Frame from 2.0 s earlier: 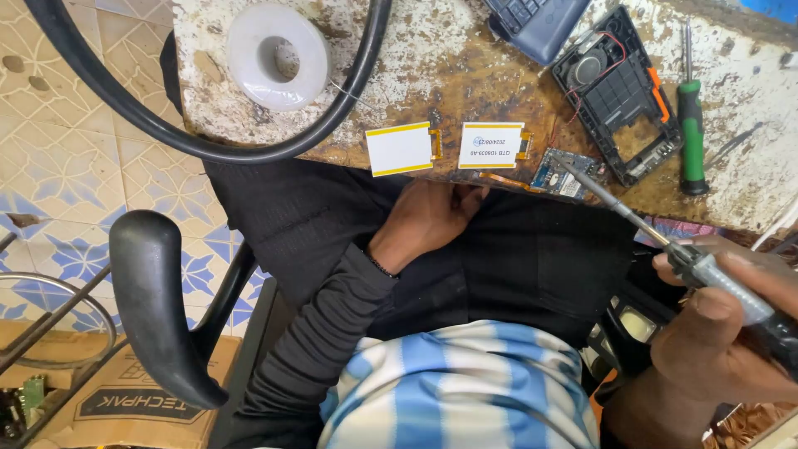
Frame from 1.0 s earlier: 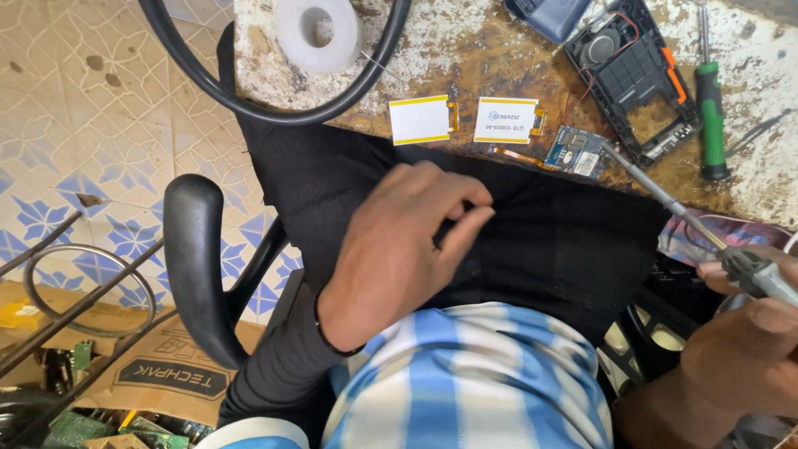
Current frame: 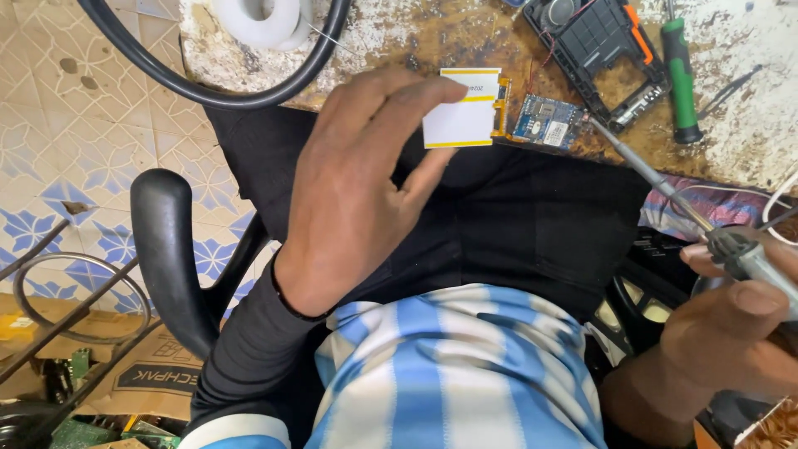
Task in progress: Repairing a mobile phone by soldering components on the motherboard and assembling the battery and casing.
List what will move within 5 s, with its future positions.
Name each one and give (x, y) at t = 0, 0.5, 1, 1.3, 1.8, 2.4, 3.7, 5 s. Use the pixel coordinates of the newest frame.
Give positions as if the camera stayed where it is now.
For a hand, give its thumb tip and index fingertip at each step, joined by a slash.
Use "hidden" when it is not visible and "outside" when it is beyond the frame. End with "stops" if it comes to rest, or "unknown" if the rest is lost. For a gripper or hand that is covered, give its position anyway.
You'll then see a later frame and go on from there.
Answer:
soldering iron: (728, 246) (741, 247) (673, 245) (626, 241) (661, 249) (728, 221) (721, 214) (672, 199)
white phone display with yellow edges: (460, 123) (483, 125) (537, 231) (541, 255) (548, 273) (509, 126) (506, 120) (506, 114)
left hand: (444, 144)/(449, 89) (485, 167)/(484, 93) (513, 246)/(553, 204) (524, 289)/(561, 245) (546, 317)/(570, 237) (514, 154)/(528, 96) (513, 148)/(524, 87) (509, 143)/(519, 80)
right hand: (737, 294)/(738, 241) (762, 283)/(756, 257) (617, 294)/(610, 240) (540, 290)/(582, 285) (563, 317)/(618, 286) (659, 291)/(708, 247) (676, 283)/(708, 226) (727, 235)/(718, 193)

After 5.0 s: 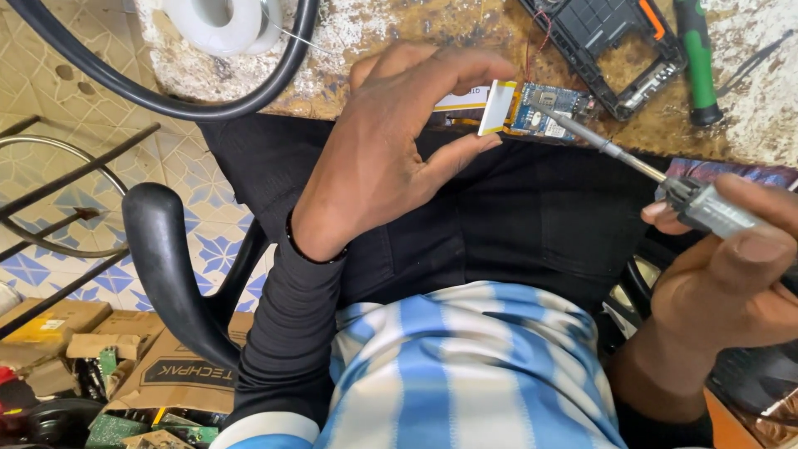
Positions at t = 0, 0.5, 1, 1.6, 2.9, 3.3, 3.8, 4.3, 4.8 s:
soldering iron: (682, 195) (672, 185) (670, 183) (670, 183) (674, 206) (657, 202) (650, 205) (649, 208) (647, 212)
right hand: (743, 236)/(733, 185) (716, 226)/(727, 177) (710, 226)/(723, 177) (719, 222)/(722, 173) (692, 248)/(695, 220) (669, 245)/(675, 215) (663, 258)/(662, 227) (659, 263)/(663, 227) (658, 268)/(662, 230)

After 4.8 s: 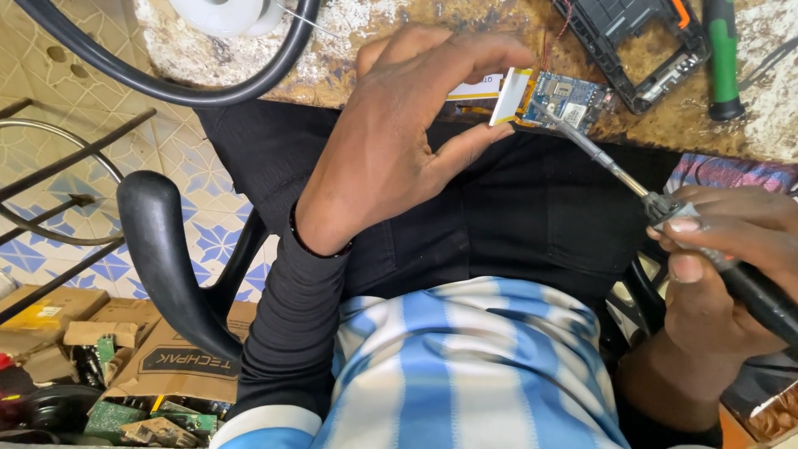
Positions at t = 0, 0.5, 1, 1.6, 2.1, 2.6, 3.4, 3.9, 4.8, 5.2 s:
soldering iron: (661, 210) (659, 209) (661, 216) (661, 218) (661, 212) (658, 219) (655, 219) (736, 206) (672, 204) (671, 204)
right hand: (670, 267)/(675, 229) (673, 267)/(677, 231) (675, 273)/(673, 237) (676, 275)/(673, 237) (677, 269)/(674, 231) (670, 271)/(667, 237) (666, 274)/(663, 239) (764, 285)/(706, 242) (690, 222)/(698, 240) (688, 227)/(711, 226)

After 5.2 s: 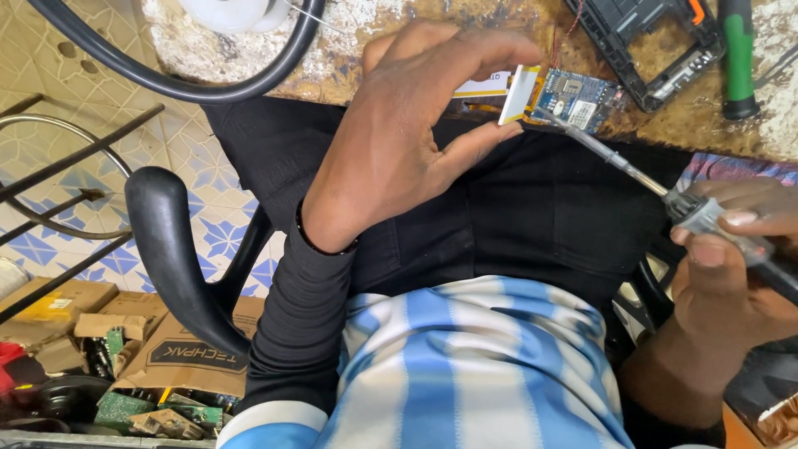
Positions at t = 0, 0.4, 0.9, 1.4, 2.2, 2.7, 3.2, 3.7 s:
right hand: (699, 230)/(723, 228) (700, 231)/(709, 233) (699, 231)/(714, 232) (701, 225)/(727, 220) (694, 231)/(729, 220) (691, 229)/(728, 218) (690, 227)/(728, 211) (691, 227)/(723, 210)

